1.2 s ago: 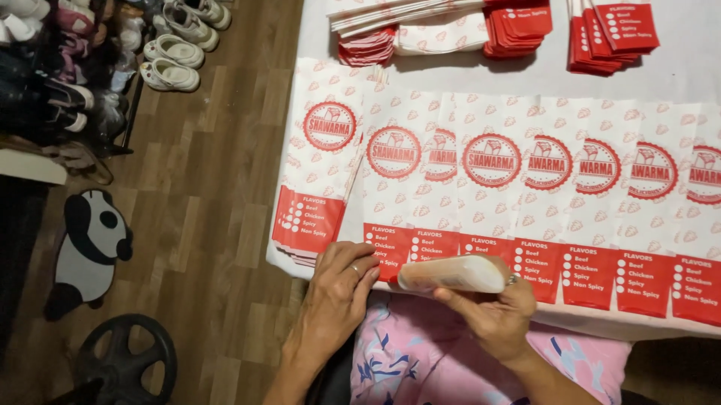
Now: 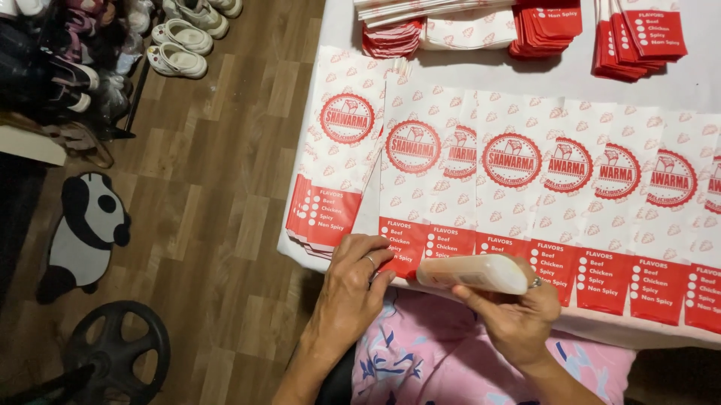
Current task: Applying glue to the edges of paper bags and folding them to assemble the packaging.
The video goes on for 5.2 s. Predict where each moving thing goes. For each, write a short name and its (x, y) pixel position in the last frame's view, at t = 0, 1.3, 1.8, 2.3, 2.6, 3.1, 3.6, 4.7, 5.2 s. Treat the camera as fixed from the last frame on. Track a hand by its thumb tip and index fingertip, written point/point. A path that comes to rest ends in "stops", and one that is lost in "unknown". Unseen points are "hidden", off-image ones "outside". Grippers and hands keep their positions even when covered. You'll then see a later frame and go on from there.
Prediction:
glue bottle with red nozzle: (471, 273) outside outside outside stops
right hand: (458, 287)/(479, 272) outside outside outside outside outside outside outside outside

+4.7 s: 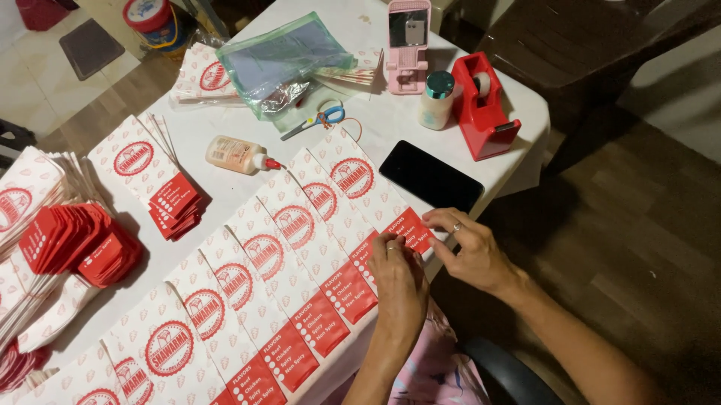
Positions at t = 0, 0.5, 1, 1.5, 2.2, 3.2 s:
left hand: (413, 253)/(408, 241) (423, 245)/(407, 244) (415, 258)/(407, 251) (422, 260)/(407, 251) (384, 296)/(371, 280) (379, 284)/(379, 289)
right hand: (432, 234)/(426, 223) (426, 233)/(421, 225) (412, 246)/(418, 226) (418, 239)/(418, 226) (402, 282)/(385, 268) (402, 266)/(399, 267)

